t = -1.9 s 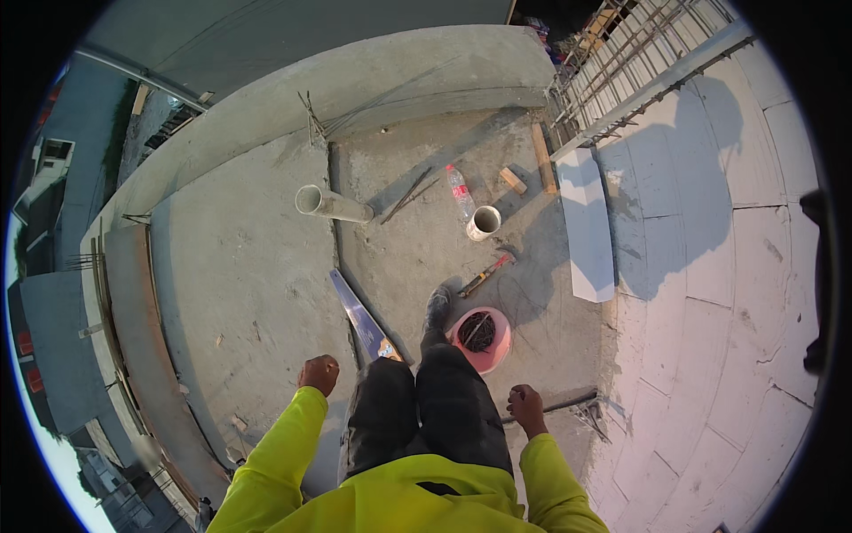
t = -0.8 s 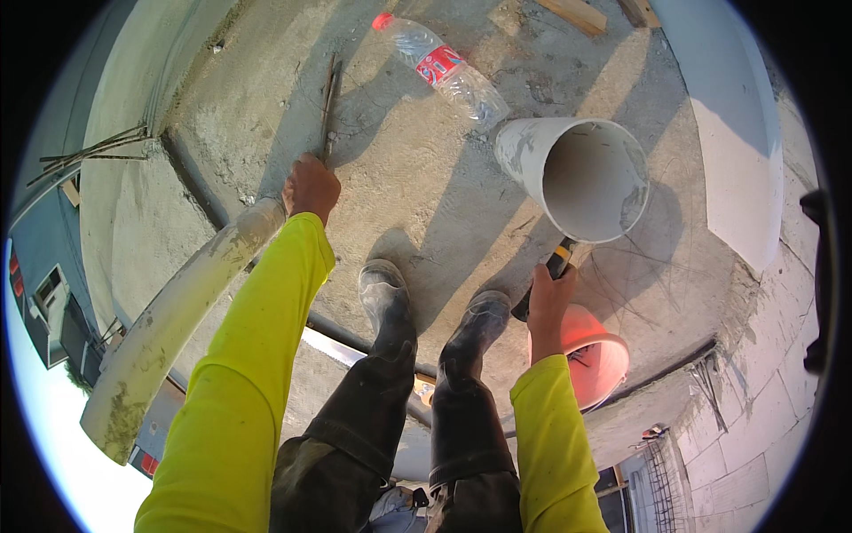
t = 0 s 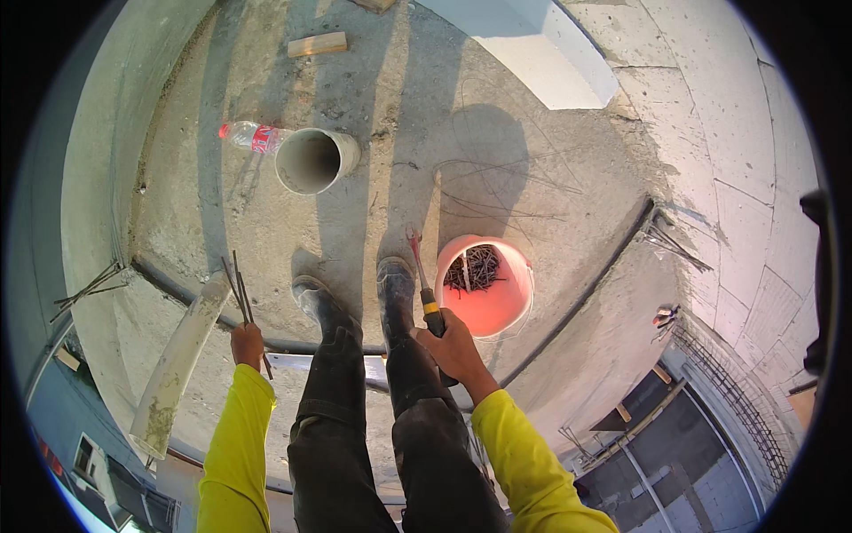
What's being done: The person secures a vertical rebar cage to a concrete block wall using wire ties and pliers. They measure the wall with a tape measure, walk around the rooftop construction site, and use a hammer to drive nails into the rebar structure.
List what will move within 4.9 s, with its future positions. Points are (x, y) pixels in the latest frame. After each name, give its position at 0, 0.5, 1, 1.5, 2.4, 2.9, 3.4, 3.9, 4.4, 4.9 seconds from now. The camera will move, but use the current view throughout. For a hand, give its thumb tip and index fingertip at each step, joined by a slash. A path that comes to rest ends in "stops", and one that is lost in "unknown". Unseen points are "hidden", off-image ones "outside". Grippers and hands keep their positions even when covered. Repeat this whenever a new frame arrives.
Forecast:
red claw hammer with black and yellow grip: (429, 302) (524, 513) outside (538, 449) (575, 425) outside outside outside outside (681, 532)
bundle of dark rebar rods: (248, 314) (244, 418) (426, 428) (390, 215) (383, 191) stops
pair of short pale metal pins with string: (466, 270) (466, 270) (466, 270) (466, 270) (511, 403) hidden hidden hidden outside (704, 519)
left hand: (253, 323)/(253, 328) (232, 464)/(238, 468) (413, 519)/(398, 502) (410, 264)/(397, 248) (501, 396)/(494, 387) outside/(574, 518) outside outside/(684, 530) outside/(698, 531) (719, 507)/(712, 505)
right hand: (417, 335)/(427, 326) (492, 526)/(500, 513) outside (521, 466)/(512, 457) (543, 450)/(557, 436) outside/(608, 527) outside outside outside outside

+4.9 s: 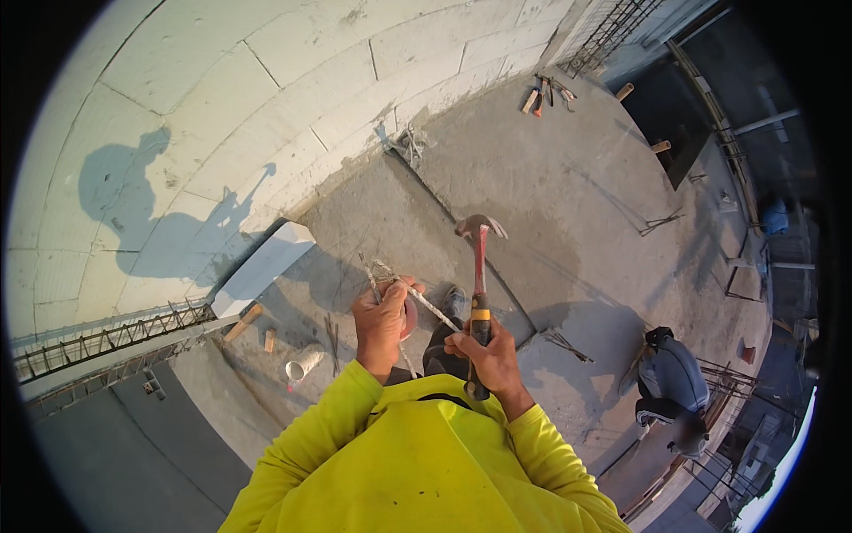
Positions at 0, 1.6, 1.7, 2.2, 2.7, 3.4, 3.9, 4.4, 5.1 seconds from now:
red claw hammer with black and yellow grip: (479, 300) (415, 342) (416, 343) (446, 337) (439, 342) (378, 332) (378, 344) (388, 349) (376, 345)
pair of short pale metal pins with string: (406, 304) (334, 377) (334, 377) (351, 381) (351, 397) (349, 383) (346, 391) (361, 399) (333, 406)
left hand: (401, 283)/(412, 283) (344, 382)/(355, 388) (347, 381)/(355, 384) (365, 387)/(368, 392) (356, 393)/(366, 407) (349, 386)/(343, 379) (351, 392)/(346, 385) (362, 395)/(354, 391) (339, 384)/(346, 392)
right hand: (458, 334)/(466, 328) (366, 363)/(385, 348) (370, 360)/(390, 344) (394, 352)/(419, 335) (392, 356)/(411, 342) (371, 362)/(373, 353) (360, 377)/(366, 362) (374, 385)/(378, 368) (361, 381)/(361, 369)

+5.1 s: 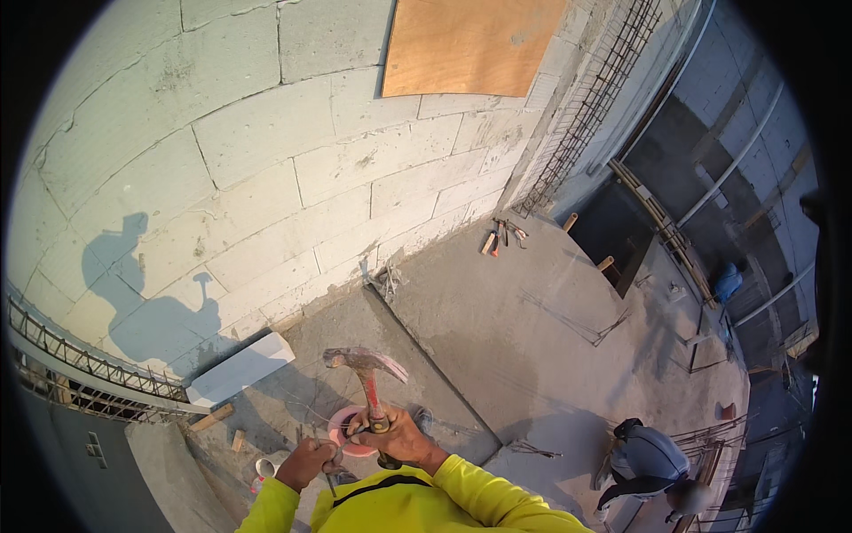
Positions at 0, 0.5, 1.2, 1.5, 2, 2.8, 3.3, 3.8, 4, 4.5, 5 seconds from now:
red claw hammer with black and yellow grip: (373, 405) (373, 396) (349, 396) (370, 394) (383, 384) (386, 362) (364, 393) (380, 366) (377, 377) (378, 386) (375, 389)
pair of short pale metal pins with string: (325, 466) (313, 432) (315, 427) (315, 425) (311, 419) (334, 422) (321, 399) (330, 424) (340, 434) (313, 428) (288, 380)
left hand: (333, 446)/(338, 455) (330, 443)/(326, 437) (322, 439)/(327, 440) (317, 426)/(314, 420) (317, 415)/(313, 410) (336, 415)/(345, 426) (324, 397)/(320, 394) (327, 422)/(330, 425) (334, 440)/(339, 444) (319, 423)/(327, 429) (291, 379)/(301, 379)
right hand: (358, 435)/(358, 425) (352, 426)/(359, 416) (351, 418)/(342, 417) (349, 415)/(356, 410) (357, 403)/(370, 403) (360, 374)/(373, 371) (345, 406)/(355, 405) (355, 376)/(367, 377) (355, 389)/(366, 388) (358, 399)/(363, 396) (352, 396)/(354, 383)

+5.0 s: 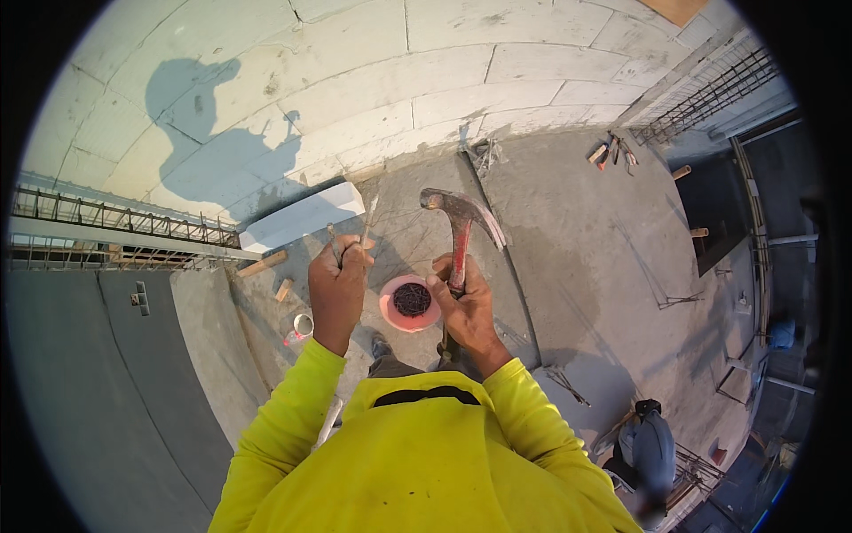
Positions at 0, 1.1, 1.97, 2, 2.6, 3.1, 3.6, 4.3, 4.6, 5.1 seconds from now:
red claw hammer with black and yellow grip: (457, 280) (480, 229) (692, 280) (691, 279) (721, 216) (757, 202) (764, 186) (755, 133) (765, 124) (773, 118)
pair of short pale metal pins with string: (351, 245) (415, 338) (486, 247) (502, 242) (696, 178) (754, 160) (767, 89) hidden hidden hidden
left hand: (355, 246)/(368, 247) (417, 331)/(424, 350) (496, 249)/(495, 248) (518, 241)/(517, 238) (704, 192)/(704, 187) (752, 157)/(756, 157) (767, 90)/(769, 89) unknown
right hand: (426, 281)/(433, 266) (448, 221)/(453, 232) (679, 265)/(673, 272) (680, 262)/(674, 269) (707, 205)/(700, 208) (749, 185)/(745, 186) (762, 181)/(758, 181) (750, 146)/(748, 143) (763, 142)/(763, 139) (772, 132)/(770, 129)

